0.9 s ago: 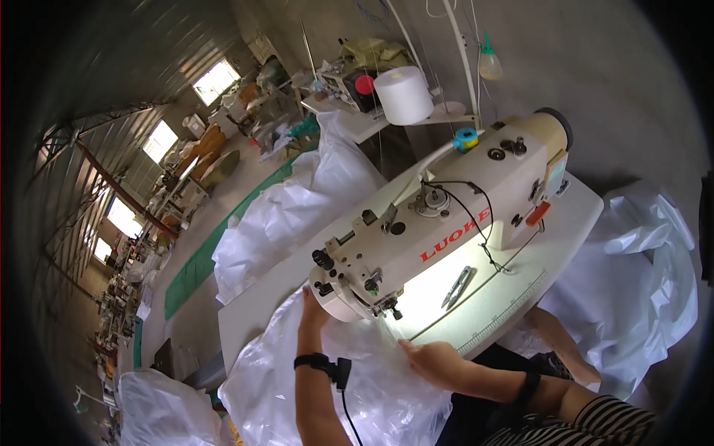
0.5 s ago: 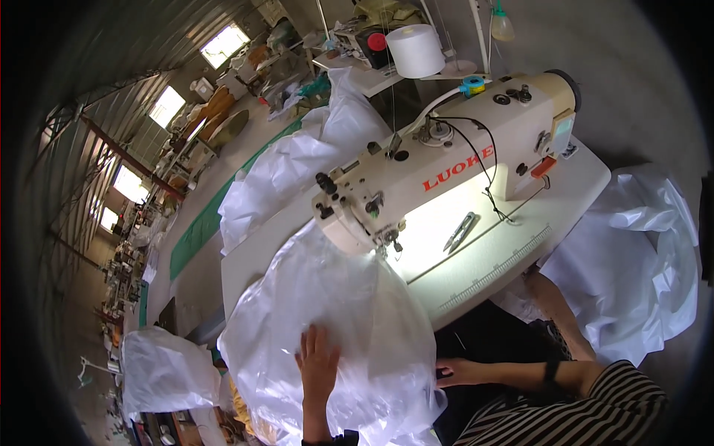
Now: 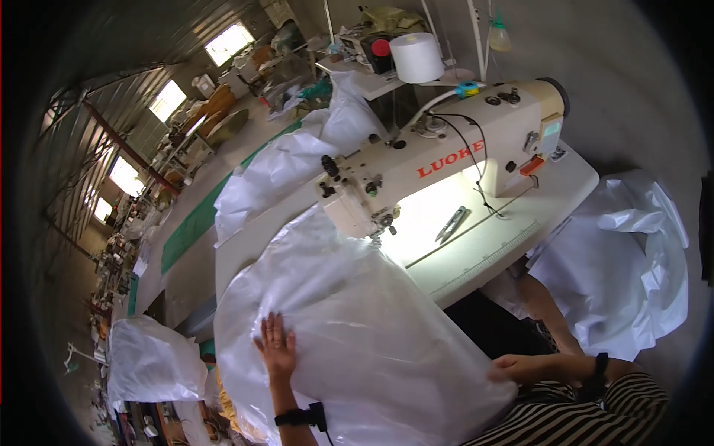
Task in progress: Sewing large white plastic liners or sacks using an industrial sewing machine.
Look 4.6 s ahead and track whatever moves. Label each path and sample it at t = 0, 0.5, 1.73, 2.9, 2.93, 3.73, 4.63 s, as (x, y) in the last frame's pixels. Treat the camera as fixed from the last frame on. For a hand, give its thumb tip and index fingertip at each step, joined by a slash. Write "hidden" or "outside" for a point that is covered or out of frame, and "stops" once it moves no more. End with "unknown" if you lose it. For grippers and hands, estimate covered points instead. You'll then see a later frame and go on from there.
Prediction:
large white plastic sack: (340, 340) (351, 332) (340, 329) (321, 318) (318, 318) (307, 309) (326, 316)
left hand: (292, 332)/(279, 315) (300, 330)/(284, 314) (329, 328)/(325, 314) (331, 297)/(311, 280) (328, 293)/(309, 276) (316, 324)/(293, 303) (410, 379)/(399, 362)
right hand: (483, 380)/(475, 385) (470, 348)/(468, 319) (458, 348)/(451, 320) (434, 335)/(418, 310) (430, 331)/(415, 306) (435, 349)/(424, 338) (471, 359)/(467, 356)

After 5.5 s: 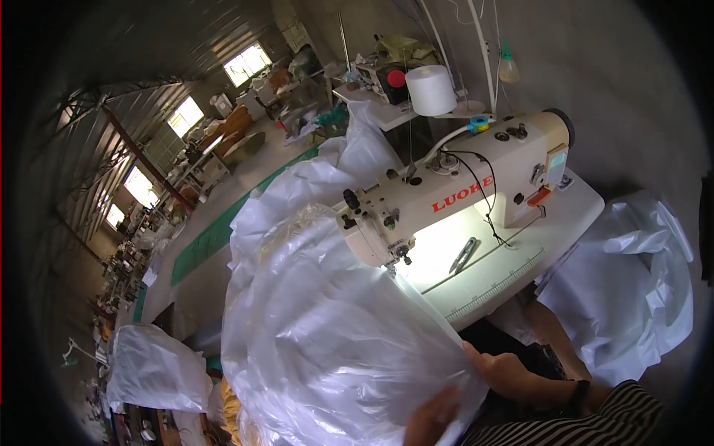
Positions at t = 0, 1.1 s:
large white plastic sack: (335, 340) (308, 318)
left hand: (453, 406)/(450, 385) (339, 304)/(321, 291)
right hand: (481, 369)/(469, 345) (429, 338)/(422, 314)

